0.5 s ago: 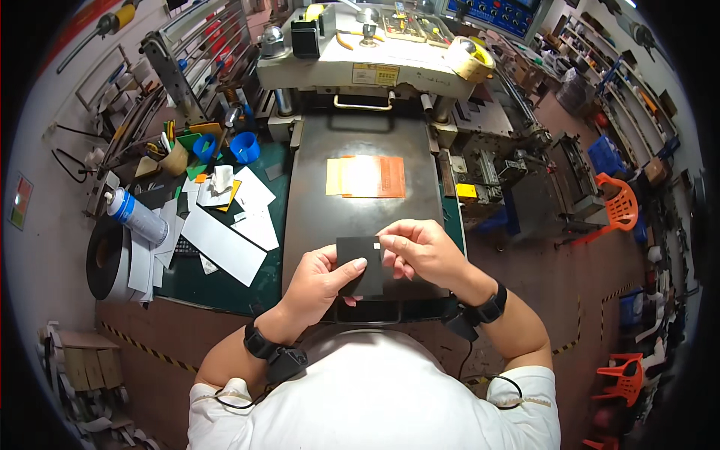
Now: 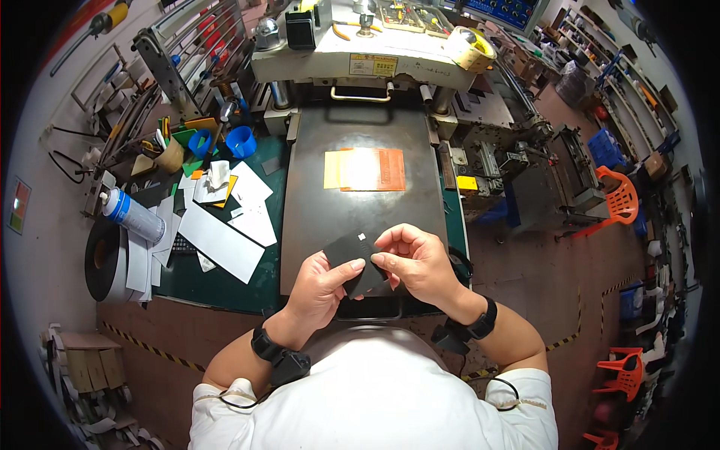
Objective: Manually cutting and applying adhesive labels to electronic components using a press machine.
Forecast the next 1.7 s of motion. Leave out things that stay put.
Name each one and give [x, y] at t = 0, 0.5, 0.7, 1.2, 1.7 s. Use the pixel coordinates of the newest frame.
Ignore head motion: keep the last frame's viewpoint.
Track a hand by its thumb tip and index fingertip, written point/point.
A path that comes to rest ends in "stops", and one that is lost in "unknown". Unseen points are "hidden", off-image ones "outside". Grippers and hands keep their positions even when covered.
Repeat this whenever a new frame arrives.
left hand: [360, 258]/[367, 257] [363, 264]/[365, 255] [363, 265]/[366, 254] [367, 269]/[370, 254] [300, 262]/[291, 252]
right hand: [376, 256]/[377, 248] [378, 262]/[376, 255] [376, 263]/[375, 259] [378, 261]/[376, 263] [505, 260]/[497, 258]

